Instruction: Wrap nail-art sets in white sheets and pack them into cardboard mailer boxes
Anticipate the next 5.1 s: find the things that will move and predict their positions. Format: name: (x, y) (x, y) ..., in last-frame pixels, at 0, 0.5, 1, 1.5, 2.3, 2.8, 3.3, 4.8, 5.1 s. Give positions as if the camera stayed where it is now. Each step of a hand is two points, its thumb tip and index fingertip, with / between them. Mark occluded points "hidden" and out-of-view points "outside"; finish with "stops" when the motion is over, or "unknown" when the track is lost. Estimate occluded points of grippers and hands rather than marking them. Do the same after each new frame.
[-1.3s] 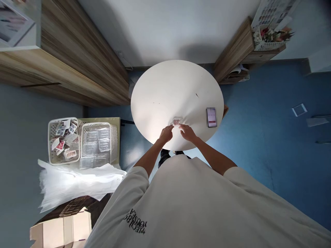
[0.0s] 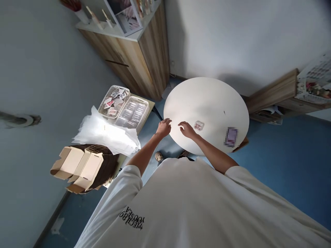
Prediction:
clear case with pink nail set: (199, 125) (199, 125) (199, 125) (199, 125) (199, 125) (199, 125) (199, 125) (191, 123) (194, 118)
white foam wrapping sheet: (110, 134) (110, 134) (106, 133) (118, 129) (178, 116) (199, 107) (202, 111) (212, 116) (203, 116)
left hand: (169, 126)/(172, 122) (129, 131)/(136, 125) (117, 139)/(122, 130) (118, 135)/(121, 127) (169, 126)/(173, 120) (187, 125)/(190, 121) (191, 125)/(193, 121) (188, 127)/(190, 121) (192, 122)/(193, 116)
right hand: (181, 128)/(177, 126) (141, 133)/(141, 133) (122, 134)/(125, 134) (131, 123)/(133, 124) (193, 121)/(192, 121) unknown

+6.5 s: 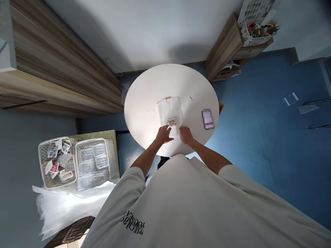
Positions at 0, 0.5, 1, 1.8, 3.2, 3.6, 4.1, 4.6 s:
white foam wrapping sheet: (170, 115) (170, 115) (170, 110) (169, 112) (170, 123) stops
left hand: (173, 139)/(172, 130) (171, 133)/(171, 126) (168, 127)/(168, 124) (166, 121)/(168, 118) (168, 135)/(170, 132) (167, 134)/(171, 125) (169, 137)/(173, 128) (170, 132)/(170, 121)
right hand: (181, 133)/(179, 131) (182, 134)/(180, 133) (178, 121)/(177, 121) (177, 127)/(172, 123) (175, 135)/(173, 133) (175, 126)/(173, 123) (181, 127)/(184, 123) (182, 128)/(184, 124)

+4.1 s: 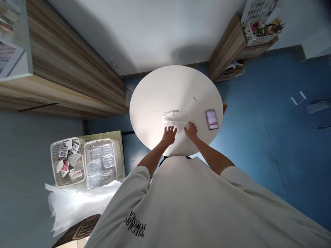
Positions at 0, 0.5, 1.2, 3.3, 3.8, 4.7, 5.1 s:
white foam wrapping sheet: (176, 121) (175, 121) (175, 119) (169, 122) (174, 120) stops
left hand: (173, 137)/(177, 128) (174, 133)/(174, 121) (175, 132)/(178, 124) unknown
right hand: (186, 127)/(188, 123) (186, 129)/(188, 125) (184, 129)/(186, 128) (178, 134)/(175, 127) (180, 133)/(175, 127) stops

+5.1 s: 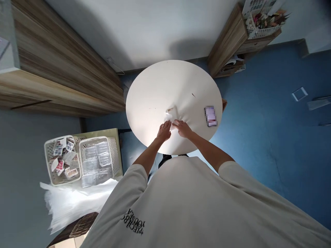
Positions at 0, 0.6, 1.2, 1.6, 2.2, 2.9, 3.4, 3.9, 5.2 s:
white foam wrapping sheet: (172, 116) (171, 118) (170, 117) (170, 118) (158, 117) (137, 111) stops
left hand: (169, 132)/(172, 122) (171, 130)/(172, 122) (168, 124)/(165, 117) (170, 127)/(166, 119) (156, 130)/(155, 122) (138, 128)/(139, 117) (142, 130)/(141, 120) (153, 150)/(150, 140) (94, 177)/(83, 170)
right hand: (180, 130)/(172, 124) (176, 129)/(172, 123) (172, 120)/(174, 112) (172, 120)/(174, 118) (161, 120)/(162, 119) (142, 115)/(143, 114) (156, 120)/(156, 118) (166, 134)/(164, 133) (105, 162)/(103, 163)

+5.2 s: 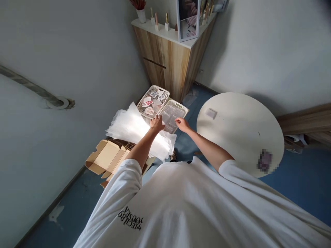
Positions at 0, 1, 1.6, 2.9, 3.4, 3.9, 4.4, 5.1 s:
clear hinged plastic case: (164, 122) (221, 131) (231, 145) (235, 142) (230, 144) stops
left hand: (164, 125)/(161, 116) (216, 132)/(218, 126) (230, 146)/(229, 142) unknown
right hand: (177, 123)/(174, 122) (226, 134)/(226, 132) (236, 147)/(234, 145) (239, 146)/(240, 149) (240, 143)/(236, 145) (238, 145)/(235, 141) (234, 136)/(230, 133) (194, 121)/(191, 120)

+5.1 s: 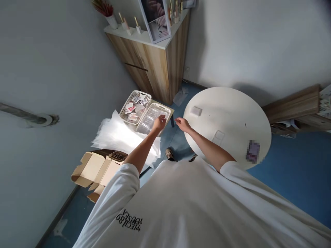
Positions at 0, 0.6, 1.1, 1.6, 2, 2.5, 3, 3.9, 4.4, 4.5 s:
card of dark red nails: hidden (133, 115) (131, 113) (181, 115) (213, 128) (226, 142) (220, 143) (216, 144) stops
left hand: (165, 120)/(166, 117) (139, 119)/(139, 115) (134, 114)/(135, 111) (176, 117)/(178, 117) (207, 131)/(211, 132) (214, 141)/(216, 139) (216, 142)/(216, 142) (210, 145)/(211, 141) stops
right hand: (176, 122)/(174, 121) (159, 119)/(156, 119) (157, 120)/(154, 119) (185, 114)/(183, 117) (215, 130)/(216, 132) (226, 146)/(227, 147) (225, 143)/(223, 141) (220, 147)/(220, 146) stops

